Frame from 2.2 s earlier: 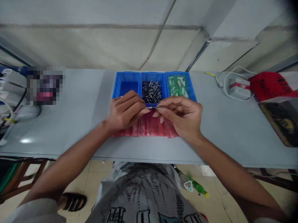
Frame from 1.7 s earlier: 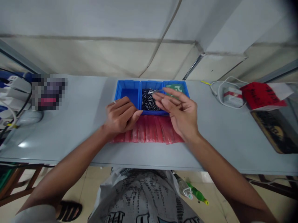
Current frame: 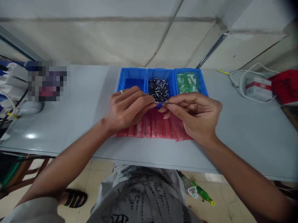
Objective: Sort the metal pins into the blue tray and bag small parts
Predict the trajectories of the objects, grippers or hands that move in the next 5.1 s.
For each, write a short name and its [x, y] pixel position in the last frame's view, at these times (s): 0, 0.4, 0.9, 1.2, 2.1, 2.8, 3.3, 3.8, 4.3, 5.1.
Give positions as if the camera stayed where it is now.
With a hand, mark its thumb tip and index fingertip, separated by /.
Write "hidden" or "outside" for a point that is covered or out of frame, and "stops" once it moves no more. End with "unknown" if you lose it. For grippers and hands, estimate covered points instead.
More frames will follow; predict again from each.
pink zip bag of small parts: [182, 131] [182, 131] [195, 123] [204, 125] [208, 127] [196, 126] [196, 131] stops
left hand: [151, 104]/[152, 103] [155, 111]/[157, 98] [147, 99]/[151, 97] [147, 101]/[151, 98] [149, 100]/[149, 97] [170, 139]/[179, 128] [147, 105]/[152, 95] [156, 102]/[159, 88] [151, 107]/[161, 101] [155, 106]/[154, 104]
right hand: [168, 106]/[172, 101] [167, 106]/[171, 102] [192, 121]/[188, 110] [203, 127]/[198, 118] [239, 137]/[219, 126] [206, 140]/[203, 131] [177, 107]/[181, 101] [189, 97]/[175, 80] [163, 107]/[164, 94] [172, 104]/[174, 97]

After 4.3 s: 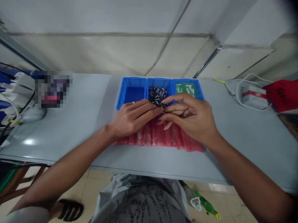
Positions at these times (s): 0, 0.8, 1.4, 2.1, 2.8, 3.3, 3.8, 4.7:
pink zip bag of small parts: [193, 142] [193, 142] [193, 142] [193, 130] [165, 93] [167, 98] [173, 91] [176, 100]
left hand: [151, 116]/[161, 111] [154, 116]/[154, 113] [149, 108]/[148, 109] [152, 114]/[154, 110] [149, 106]/[146, 94] [142, 107]/[142, 98] [129, 98]/[120, 111] [150, 107]/[148, 102]
right hand: [162, 117]/[163, 105] [171, 114]/[172, 108] [176, 105]/[179, 94] [192, 136]/[195, 139] [190, 103]/[198, 94] [193, 103]/[195, 99] [194, 111]/[195, 114] [218, 89]/[219, 84]

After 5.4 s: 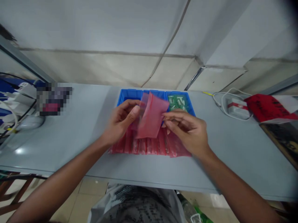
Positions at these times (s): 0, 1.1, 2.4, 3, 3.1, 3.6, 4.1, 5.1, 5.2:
pink zip bag of small parts: [151, 116] [131, 102] [131, 102] [131, 102] [131, 102] [131, 102] hidden hidden hidden
pink zip bag of small parts: [179, 149] [179, 149] [179, 149] [179, 149] [178, 140] hidden [160, 119] [156, 122] [155, 124]
left hand: [142, 110]/[143, 105] [129, 103]/[126, 87] [140, 122]/[146, 111] [141, 123]/[148, 118] [141, 123]/[148, 118] [147, 137]/[156, 107] [144, 124]/[142, 95] [125, 113]/[107, 116] [125, 119]/[112, 120]
right hand: [168, 122]/[165, 115] [170, 120]/[168, 120] [118, 163]/[110, 149] [173, 140]/[182, 141] [177, 140]/[179, 140] [177, 132]/[178, 137] [177, 124]/[177, 106] [183, 125]/[178, 136] [184, 124]/[179, 135]

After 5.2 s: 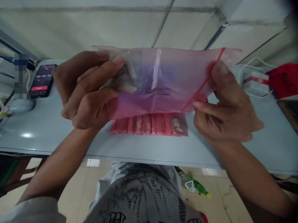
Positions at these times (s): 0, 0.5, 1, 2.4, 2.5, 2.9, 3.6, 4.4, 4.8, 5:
pink zip bag of small parts: [161, 82] [161, 73] [168, 79] [129, 70] stops
pink zip bag of small parts: [179, 125] [179, 125] [179, 125] [179, 125] [179, 125] [179, 125] [179, 125] [179, 122] [172, 111] [182, 90]
left hand: [119, 94]/[105, 97] [130, 76]/[125, 77] [139, 85]/[136, 87] [120, 76]/[123, 73] [125, 80]/[129, 78] [140, 94]/[138, 86] [140, 96]/[135, 98] [140, 93]/[138, 88] [146, 99]/[153, 91] [144, 97]/[145, 68]
right hand: [193, 100]/[187, 111] [199, 85]/[201, 93] [189, 96]/[175, 106] [176, 105]/[167, 105] [175, 106]/[167, 106] [174, 108]/[164, 108] [170, 112]/[164, 109] [179, 120]/[176, 125] [213, 110]/[202, 114] [205, 104]/[203, 96]

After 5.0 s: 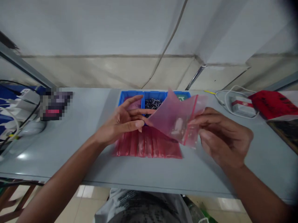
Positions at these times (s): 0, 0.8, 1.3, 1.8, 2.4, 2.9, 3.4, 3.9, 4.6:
pink zip bag of small parts: [176, 119] [161, 110] [157, 123] [170, 112] [158, 124] [153, 125] [150, 119] [152, 122] [133, 105]
left hand: [146, 123]/[146, 98] [139, 112]/[140, 108] [129, 122]/[137, 114] [130, 127]/[136, 116] [138, 115]/[142, 111] [154, 139]/[158, 127] [148, 122]/[150, 117] [143, 116]/[140, 110] [128, 104]/[127, 87]
right hand: [196, 130]/[193, 124] [182, 120]/[208, 89] [190, 127]/[189, 126] [187, 135]/[199, 127] [175, 132]/[175, 134] [164, 133]/[158, 126] [166, 130]/[169, 121] [166, 130]/[161, 124] [173, 131]/[166, 124]

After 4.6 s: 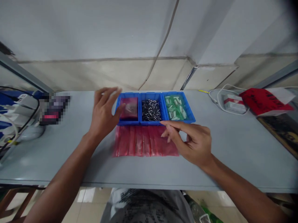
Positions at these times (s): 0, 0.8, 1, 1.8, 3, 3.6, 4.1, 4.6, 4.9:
pink zip bag of small parts: [167, 144] [164, 142] [163, 141] [167, 121] [159, 105] [151, 100] [152, 107] [127, 99] [129, 105]
left hand: [126, 106]/[124, 90] [136, 118]/[138, 108] [141, 128]/[148, 123] [151, 137]/[141, 108] [133, 111]/[129, 122] [127, 99]/[125, 104] [137, 112]/[143, 117] [124, 100]/[120, 91] [131, 112]/[134, 105]
right hand: [169, 130]/[162, 124] [161, 142]/[153, 133] [168, 142]/[156, 133] [186, 123]/[197, 111] [180, 117]/[182, 115] [193, 103]/[188, 116] [164, 125]/[162, 119] [168, 120]/[163, 112] [167, 124]/[159, 123]

